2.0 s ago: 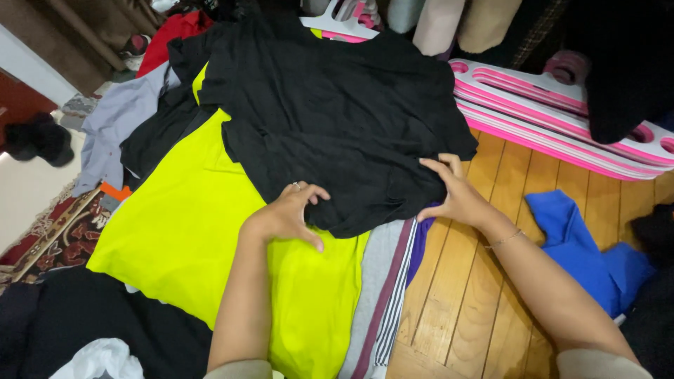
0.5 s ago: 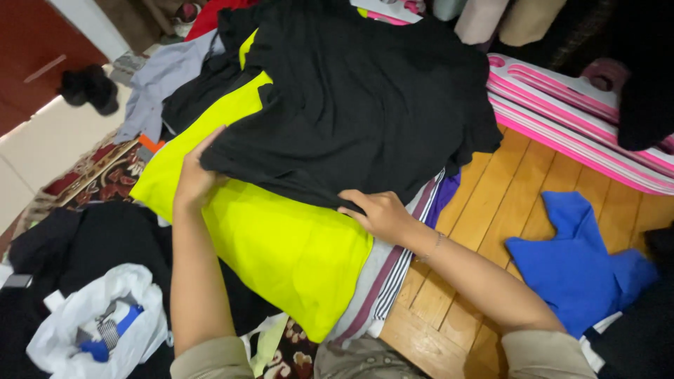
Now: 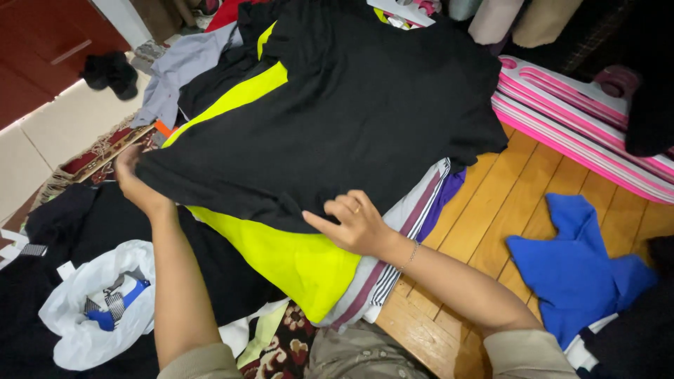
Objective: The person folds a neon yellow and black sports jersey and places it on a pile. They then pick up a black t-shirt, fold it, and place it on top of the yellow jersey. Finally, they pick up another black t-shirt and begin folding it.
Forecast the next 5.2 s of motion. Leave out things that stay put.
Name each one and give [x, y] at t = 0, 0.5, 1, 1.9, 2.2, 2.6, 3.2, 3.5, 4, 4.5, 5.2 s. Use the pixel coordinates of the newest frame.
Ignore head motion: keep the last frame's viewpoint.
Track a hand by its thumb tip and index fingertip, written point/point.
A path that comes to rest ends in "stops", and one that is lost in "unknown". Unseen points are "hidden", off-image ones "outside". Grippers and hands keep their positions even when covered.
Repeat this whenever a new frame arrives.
large black t-shirt: [348, 121] [326, 133] [324, 145] [354, 131] [352, 119] [347, 115] [347, 118] [348, 117] [349, 109] [343, 105] [334, 120]
left hand: [144, 165]/[135, 147] [127, 143]/[135, 138] [135, 192]/[120, 177] [280, 70]/[276, 79] [289, 57]/[282, 64] [247, 43]/[245, 43] [281, 59]/[266, 50] [281, 59]/[268, 43] [330, 74]/[322, 56] [330, 70]/[323, 49] [264, 82]/[259, 72]
right hand: [325, 215]/[306, 213] [326, 247]/[288, 234] [315, 263]/[301, 259] [432, 53]/[446, 30] [413, 55]/[436, 26] [413, 56]/[434, 28] [418, 54]/[436, 23] [417, 57]/[436, 17] [418, 39]/[440, 12] [379, 102]/[391, 77] [396, 99]/[403, 80]

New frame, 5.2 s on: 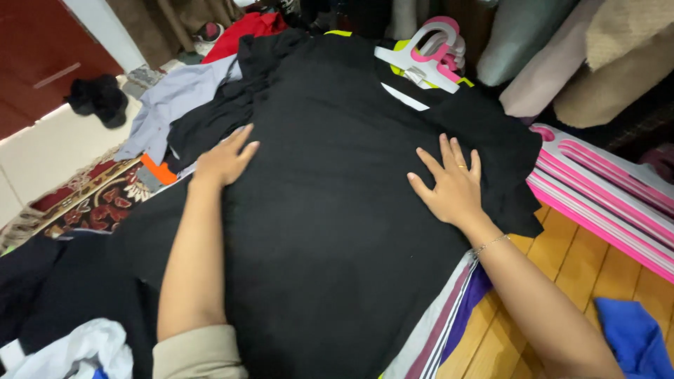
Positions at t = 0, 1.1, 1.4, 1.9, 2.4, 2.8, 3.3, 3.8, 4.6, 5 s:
large black t-shirt: [337, 205] [324, 259] [320, 289] [319, 328] [325, 315] [331, 291] outside stops
left hand: [256, 144]/[252, 129] [313, 262]/[307, 225] [252, 233]/[233, 209] [224, 236]/[213, 211] [230, 236]/[216, 210] [322, 254]/[303, 217] [445, 266]/[438, 223] [495, 258]/[492, 226] outside outside
right hand: [411, 176]/[419, 153] [322, 321]/[319, 273] [327, 339]/[319, 288] [292, 359]/[290, 311] outside [367, 282]/[366, 249] [440, 232]/[462, 197] [491, 242]/[485, 220] outside outside

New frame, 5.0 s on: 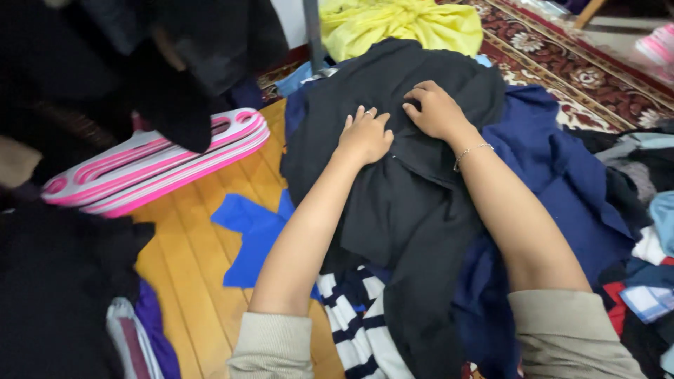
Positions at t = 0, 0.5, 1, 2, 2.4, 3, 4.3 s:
black top with striped neck tag: [400, 184] [400, 184] [400, 184] [396, 165] [394, 166] [400, 176] [408, 178]
left hand: [391, 131]/[388, 116] [360, 91]/[376, 73] [349, 78]/[338, 70] [364, 73]/[362, 68] [381, 84]/[382, 77] [428, 121]/[428, 117] [420, 117]/[422, 110]
right hand: [406, 106]/[406, 97] [421, 87]/[426, 71] [419, 84]/[425, 72] [422, 86]/[429, 77] [422, 87]/[428, 76] [438, 79]/[426, 61] [440, 88]/[452, 62]

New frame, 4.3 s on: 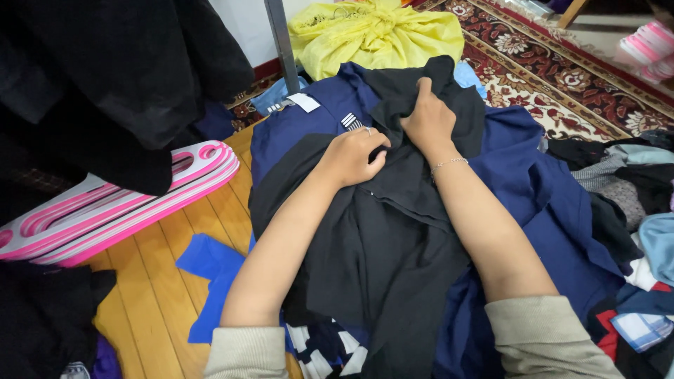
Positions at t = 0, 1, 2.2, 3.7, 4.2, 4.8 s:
black top with striped neck tag: [379, 211] [374, 222] [261, 288] [144, 318] [159, 309] [126, 317]
left hand: [383, 154]/[385, 146] [299, 176]/[293, 160] [83, 299]/[87, 290] outside outside outside
right hand: [408, 116]/[418, 91] [410, 108]/[410, 73] [155, 241]/[157, 220] [194, 171]/[201, 157] [199, 239]/[193, 224] [221, 184]/[223, 172]

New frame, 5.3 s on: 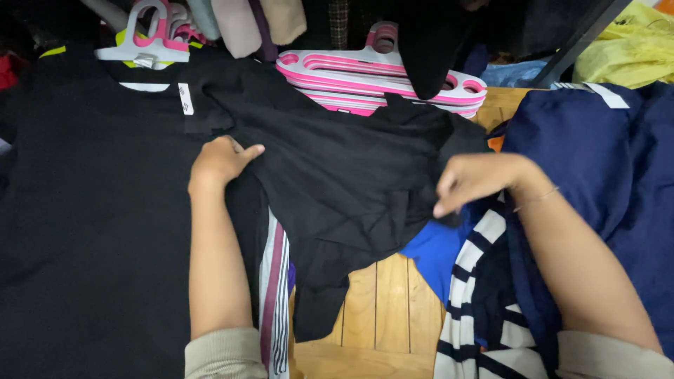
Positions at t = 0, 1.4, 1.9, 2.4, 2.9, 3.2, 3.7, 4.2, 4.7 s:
black top with striped neck tag: [337, 179] [319, 170] [321, 169] [362, 146] [376, 120] [376, 127] [361, 191] [358, 203] [362, 204]
left hand: [263, 151]/[244, 160] [185, 132]/[180, 120] [188, 130]/[185, 118] [220, 122]/[208, 93] [211, 100]/[210, 95] [178, 97]/[175, 91] [232, 145]/[226, 158] [316, 141]/[318, 133] [306, 153]/[295, 150]
right hand: [438, 214]/[449, 214] [465, 155]/[455, 159] [466, 183]/[453, 170] [587, 78]/[585, 78] [605, 57]/[611, 61] [621, 60]/[624, 62] [508, 159]/[499, 165] [411, 181]/[412, 161] [426, 162]/[429, 149]

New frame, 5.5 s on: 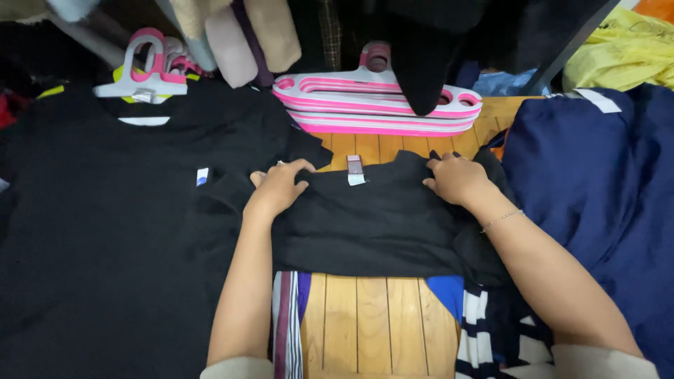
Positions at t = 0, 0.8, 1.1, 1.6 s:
left hand: [303, 185]/[310, 173] [318, 160]/[319, 150] [319, 180]/[312, 181] [302, 193]/[309, 165]
right hand: [429, 180]/[432, 166] [431, 95]/[447, 65] [419, 116]/[432, 100] [421, 121]/[419, 106]

